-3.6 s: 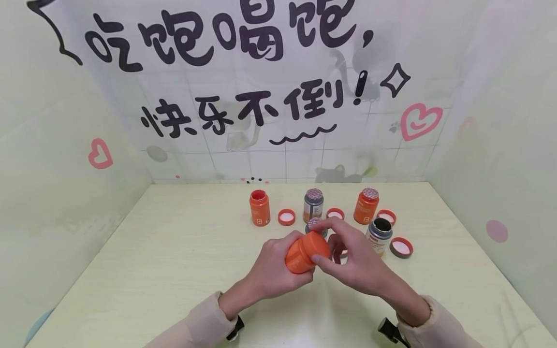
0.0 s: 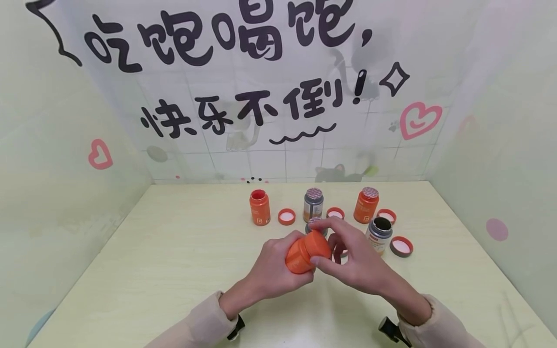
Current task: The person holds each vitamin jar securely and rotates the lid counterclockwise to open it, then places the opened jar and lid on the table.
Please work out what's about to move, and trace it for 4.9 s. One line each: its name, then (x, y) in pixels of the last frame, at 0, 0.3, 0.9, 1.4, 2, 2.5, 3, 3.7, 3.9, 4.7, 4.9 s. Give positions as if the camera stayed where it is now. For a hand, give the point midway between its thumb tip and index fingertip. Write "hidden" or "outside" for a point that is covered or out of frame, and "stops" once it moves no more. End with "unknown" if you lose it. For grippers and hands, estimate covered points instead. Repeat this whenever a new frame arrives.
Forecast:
orange vitamin jar: (298, 258) (298, 258) (299, 257) (300, 258) (300, 259) (300, 259) (300, 260) (297, 248) (290, 238) (262, 220) (257, 219)
orange jar lid: (318, 246) (317, 245) (318, 246) (320, 245) (320, 246) (320, 247) (319, 248) (328, 240) stops
left hand: (305, 257) (305, 257) (306, 257) (307, 257) (307, 258) (307, 258) (308, 258) (303, 250) (297, 240) (268, 213) (262, 210)

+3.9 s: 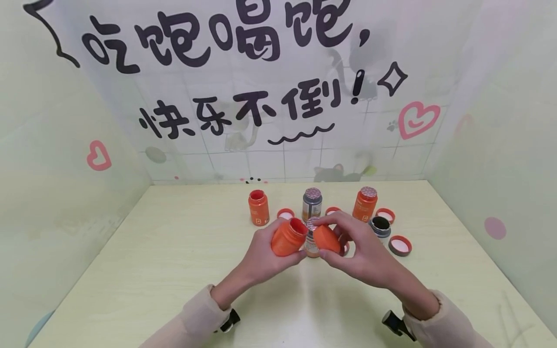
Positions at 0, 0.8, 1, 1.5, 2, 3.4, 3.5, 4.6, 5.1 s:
orange vitamin jar: (288, 239) (260, 221) (256, 220) (253, 223) (251, 225) (254, 235) stops
orange jar lid: (327, 241) (325, 242) (326, 242) (324, 243) (325, 242) (324, 243) (324, 243) (319, 242) (309, 241)
left hand: (295, 240) (266, 213) (261, 211) (258, 212) (255, 215) (254, 229) (254, 229) (250, 226) (216, 190)
right hand: (309, 238) (306, 239) (307, 239) (307, 240) (307, 240) (307, 241) (307, 241) (305, 242) (293, 241)

